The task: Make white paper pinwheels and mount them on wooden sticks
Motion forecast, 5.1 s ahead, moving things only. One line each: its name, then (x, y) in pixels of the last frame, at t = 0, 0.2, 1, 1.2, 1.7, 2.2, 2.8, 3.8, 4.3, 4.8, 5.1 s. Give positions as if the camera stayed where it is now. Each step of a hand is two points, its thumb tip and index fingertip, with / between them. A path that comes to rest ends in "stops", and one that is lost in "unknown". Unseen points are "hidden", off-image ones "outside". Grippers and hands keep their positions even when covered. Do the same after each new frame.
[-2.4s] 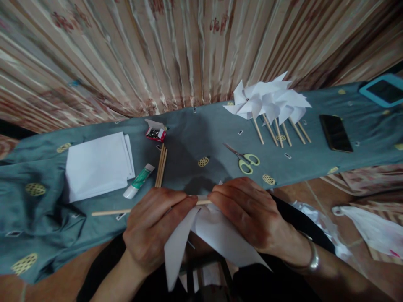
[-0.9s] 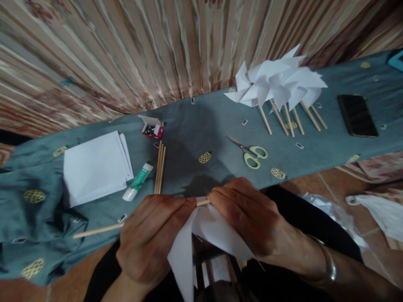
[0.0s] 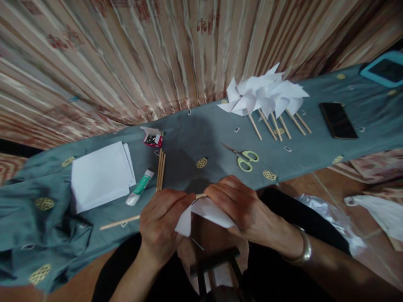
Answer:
white paper pinwheel on a wooden stick: (198, 211) (200, 198) (168, 155) (156, 150) (157, 143) (170, 127) (175, 130) (186, 132) (183, 132) (193, 136) (188, 136)
left hand: (194, 204)/(196, 199) (195, 192)/(195, 191) (170, 159)/(163, 155) (160, 154)/(155, 150) (159, 153)/(156, 153) (179, 167)/(176, 159) (188, 172)/(184, 167) (197, 175)/(193, 167) (196, 175)/(194, 169) (198, 178)/(195, 172) (196, 178)/(193, 172)
right hand: (211, 206)/(206, 203) (210, 198)/(205, 193) (202, 176)/(206, 150) (193, 182)/(195, 160) (169, 205)/(174, 208) (177, 193)/(180, 199) (199, 165)/(201, 156) (197, 168)/(200, 156) (190, 171)/(197, 168) (229, 134)/(231, 120) (224, 139)/(225, 127)

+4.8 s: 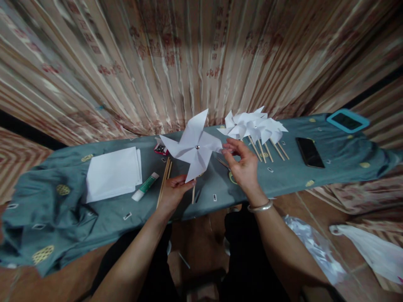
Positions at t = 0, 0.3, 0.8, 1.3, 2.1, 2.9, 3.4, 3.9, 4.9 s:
white paper pinwheel on a wooden stick: (197, 148) (194, 148) (191, 147) (188, 146) (189, 146) (187, 146) (194, 149) (192, 147) (188, 147)
right hand: (223, 150)/(225, 141) (219, 153)/(221, 146) (213, 159)/(215, 151) (202, 166)/(207, 157) (194, 171)/(197, 165) (208, 161)/(212, 157) (221, 150)/(227, 145) (217, 157)/(221, 150) (197, 173)/(202, 167)

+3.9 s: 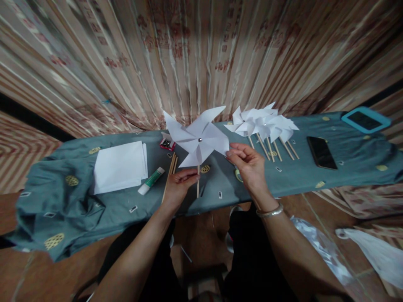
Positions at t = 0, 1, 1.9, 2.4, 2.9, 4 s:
right hand: (226, 153)/(230, 146) (204, 169)/(210, 163) (199, 170)/(202, 172) (234, 150)/(236, 145) (234, 151)/(235, 142) (208, 169)/(210, 164)

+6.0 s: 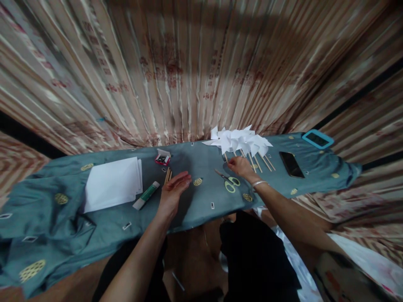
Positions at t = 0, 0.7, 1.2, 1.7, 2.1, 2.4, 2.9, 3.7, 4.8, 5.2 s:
square sheet of white paper: (113, 184) (113, 184) (113, 184) (113, 184) (115, 186) (115, 183) (111, 183) (196, 186) (191, 195) (190, 194)
left hand: (192, 180)/(187, 174) (191, 182)/(188, 176) (204, 197)/(205, 198) unknown
right hand: (229, 164)/(228, 165) (228, 163)/(232, 164) (171, 204)/(166, 206) (108, 214)/(112, 217) (122, 202)/(124, 192) (125, 194)/(131, 196) (121, 185)/(130, 191) (205, 204)/(199, 199) (198, 187)/(195, 183) (193, 186)/(190, 183)

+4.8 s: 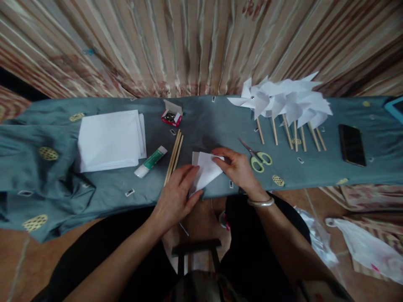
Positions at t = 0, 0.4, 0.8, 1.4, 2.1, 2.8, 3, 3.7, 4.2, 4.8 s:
square sheet of white paper: (205, 169) (203, 166) (202, 166) (203, 166) (205, 168) (207, 169) (208, 169) (208, 173) (210, 179) (208, 172)
left hand: (201, 190)/(201, 168) (209, 198)/(209, 174) (209, 198)/(209, 175) (207, 199)/(208, 176) (195, 203)/(205, 184) (190, 210)/(198, 191) (187, 213)/(196, 194) (194, 206)/(193, 184) (194, 190)/(178, 164) (193, 174)/(174, 147)
right hand: (214, 158)/(211, 153) (209, 157)/(204, 153) (208, 157)/(203, 153) (208, 160)/(202, 151) (212, 161)/(214, 144) (229, 158)/(234, 139) (236, 155)/(236, 138) (217, 169)/(218, 148) (228, 170)/(222, 173) (232, 181)/(224, 168)

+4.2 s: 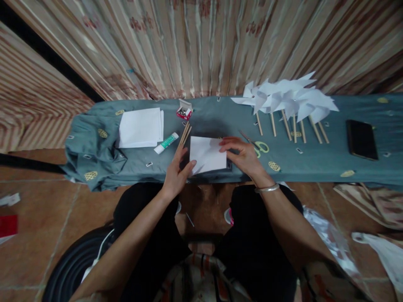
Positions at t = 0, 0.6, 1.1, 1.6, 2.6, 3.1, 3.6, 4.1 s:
square sheet of white paper: (208, 154) (207, 150) (209, 154) (219, 160) (221, 153) (221, 152) (224, 151) (220, 150)
left hand: (196, 163)/(185, 144) (196, 154)/(183, 132) (199, 153)/(200, 147) (199, 165)/(210, 156) (206, 159)/(207, 144) (208, 155)/(205, 141) (218, 162)/(223, 147) (224, 174)/(227, 155)
right hand: (224, 150)/(219, 152) (227, 160)/(220, 148) (223, 166)/(215, 162) (230, 174)/(222, 169) (233, 155)/(233, 149) stops

